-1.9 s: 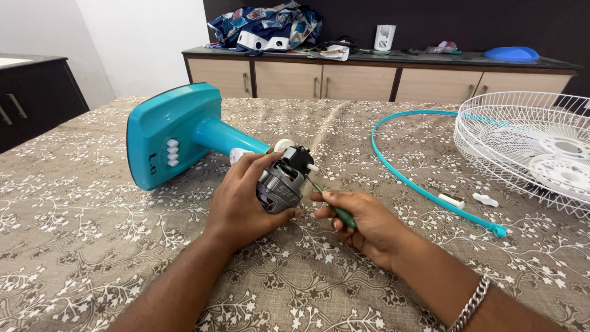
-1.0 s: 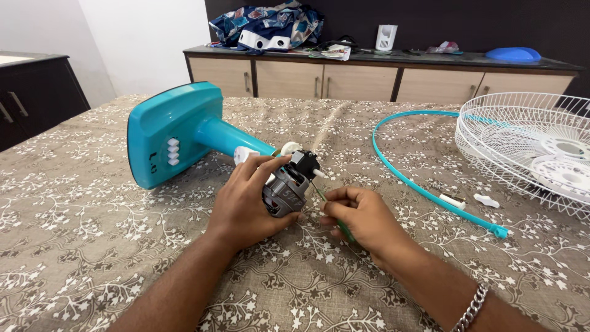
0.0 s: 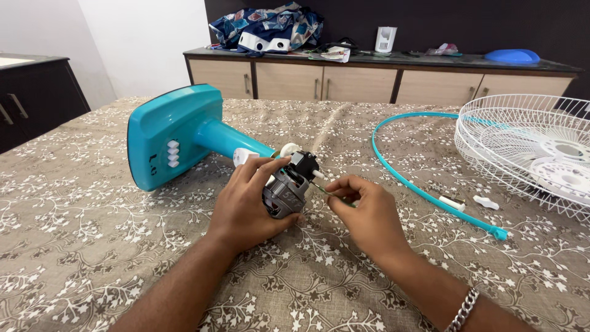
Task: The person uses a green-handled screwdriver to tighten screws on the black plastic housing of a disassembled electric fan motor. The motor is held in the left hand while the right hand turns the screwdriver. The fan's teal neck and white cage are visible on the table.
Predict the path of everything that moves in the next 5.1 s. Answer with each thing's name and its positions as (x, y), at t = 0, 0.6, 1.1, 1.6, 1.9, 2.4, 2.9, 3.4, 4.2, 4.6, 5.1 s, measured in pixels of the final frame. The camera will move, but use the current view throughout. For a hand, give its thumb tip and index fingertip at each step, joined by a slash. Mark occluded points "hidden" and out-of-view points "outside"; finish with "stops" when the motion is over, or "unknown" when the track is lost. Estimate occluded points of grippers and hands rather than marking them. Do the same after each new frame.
green-handled screwdriver: (337, 198) (338, 204) (332, 203) (335, 203) (338, 201) (331, 202) (336, 198) (341, 216) stops
right hand: (329, 200)/(329, 191) (326, 205)/(326, 215) (328, 204)/(325, 199) (325, 203)/(326, 196) (328, 201)/(326, 204) (326, 202)/(328, 195) (324, 196)/(321, 197) (332, 188)/(316, 200) (330, 198)/(312, 207) (329, 199)/(315, 209) (329, 200)/(316, 210)

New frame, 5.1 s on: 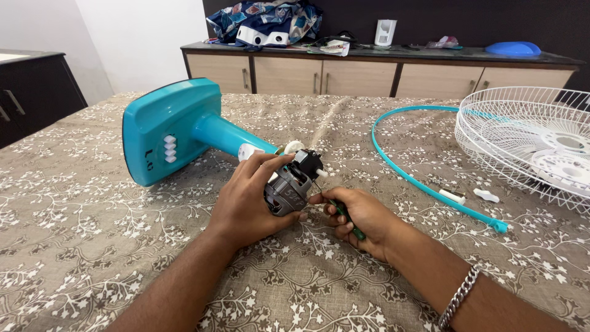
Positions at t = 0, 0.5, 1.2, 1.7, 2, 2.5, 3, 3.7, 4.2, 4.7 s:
green-handled screwdriver: (340, 209) (339, 213) (329, 197) (330, 199) (331, 200) (341, 219) (337, 211) (330, 201) (327, 199) (334, 195)
right hand: (329, 193)/(315, 204) (326, 196)/(318, 200) (330, 189)/(327, 192) (324, 201)/(329, 183) (323, 199)/(322, 201) (329, 201)/(326, 191) (328, 193)/(324, 203) (329, 198)/(340, 187) (327, 201)/(323, 207) (326, 197)/(322, 203)

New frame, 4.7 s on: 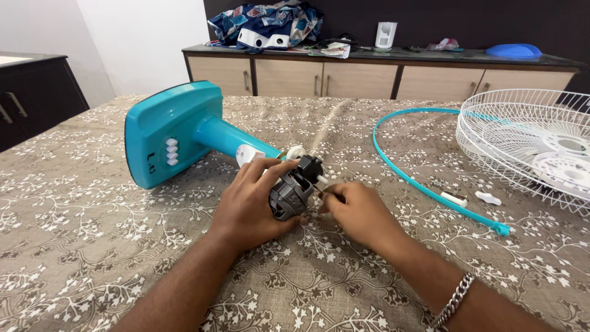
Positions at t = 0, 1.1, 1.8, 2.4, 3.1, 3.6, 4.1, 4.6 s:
teal fan body with exposed motor: (294, 189) (280, 182) (276, 178) (278, 180) stops
green-handled screwdriver: (336, 197) (312, 182) (310, 182) (324, 197) (316, 186) (318, 183) (318, 184) (317, 188)
left hand: (297, 222)/(293, 161) (288, 215)/(276, 155) (286, 211)/(270, 151) (285, 215)/(274, 154) stops
right hand: (328, 199)/(323, 206) (317, 181)/(317, 197) (314, 184)/(306, 198) (312, 186)/(300, 200) (315, 189)/(311, 182) (313, 187)/(310, 182) (313, 191)/(312, 184) (311, 194)/(313, 184)

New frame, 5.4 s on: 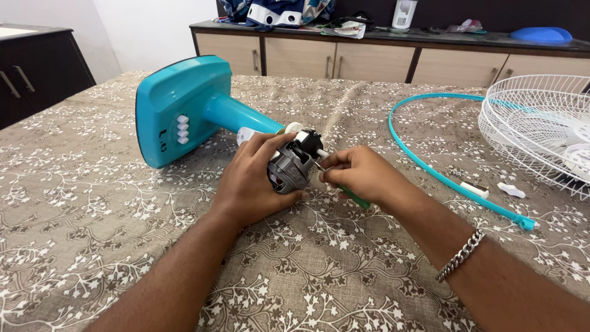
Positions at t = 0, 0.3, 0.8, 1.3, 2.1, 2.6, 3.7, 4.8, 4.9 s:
teal fan body with exposed motor: (293, 163) (283, 151) (281, 146) (282, 147) (283, 148) (283, 147) (284, 146) (290, 150) (291, 149)
green-handled screwdriver: (345, 189) (330, 165) (322, 164) (324, 161) (322, 158) stops
left hand: (300, 198)/(292, 133) (306, 186)/(275, 123) (303, 179)/(268, 118) (308, 183)/(269, 117) (309, 185)/(272, 118) (309, 182)/(270, 118) (311, 182)/(270, 118) (313, 184)/(277, 118) (312, 183)/(277, 119)
right hand: (326, 176)/(321, 171) (330, 166)/(324, 162) (322, 160)/(312, 165) (322, 154)/(312, 161) (323, 154)/(313, 161) (322, 158)/(312, 161) (328, 151)/(317, 164) (321, 151)/(309, 163) (323, 151)/(309, 166)

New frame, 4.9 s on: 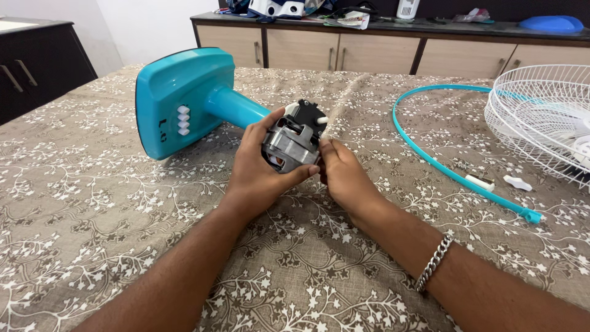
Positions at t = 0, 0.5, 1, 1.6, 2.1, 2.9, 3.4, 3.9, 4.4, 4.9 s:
teal fan body with exposed motor: (293, 140) (292, 136) (303, 163) (303, 167) (296, 169) stops
green-handled screwdriver: (324, 148) (350, 152) (377, 157) (364, 169) (363, 167) (354, 174) (354, 174) (355, 173) (355, 174) (339, 158)
left hand: (315, 175)/(279, 110) (314, 171)/(277, 107) (309, 204)/(311, 131) (327, 154)/(306, 130) (322, 154)/(329, 145) (326, 157)/(333, 149) (326, 156)/(332, 148) (327, 154)/(332, 147) (328, 156)/(332, 147) (326, 160)/(332, 148)
right hand: (326, 142)/(311, 157) (336, 138)/(326, 151) (370, 133)/(359, 129) (360, 156)/(343, 154) (362, 158)/(346, 166) (355, 164)/(337, 170) (354, 165)/(337, 170) (354, 162)/(337, 168) (352, 164)/(340, 168) (339, 154)/(328, 163)

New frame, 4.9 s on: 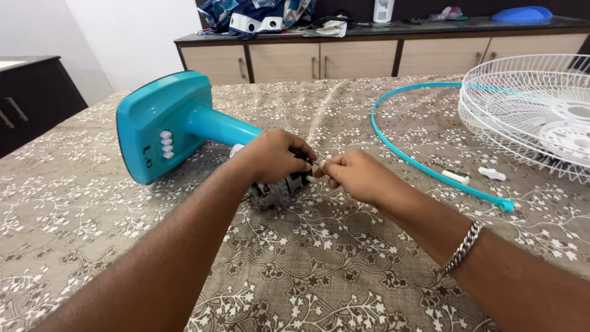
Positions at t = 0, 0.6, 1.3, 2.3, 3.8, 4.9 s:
green-handled screwdriver: (319, 167) (327, 159) (343, 164) (338, 166) (340, 162) (336, 166)
right hand: (318, 164)/(309, 173) (324, 158)/(322, 155) (335, 148)/(331, 158) (336, 152)/(327, 174) (335, 169)/(343, 164) (338, 144)/(335, 169)

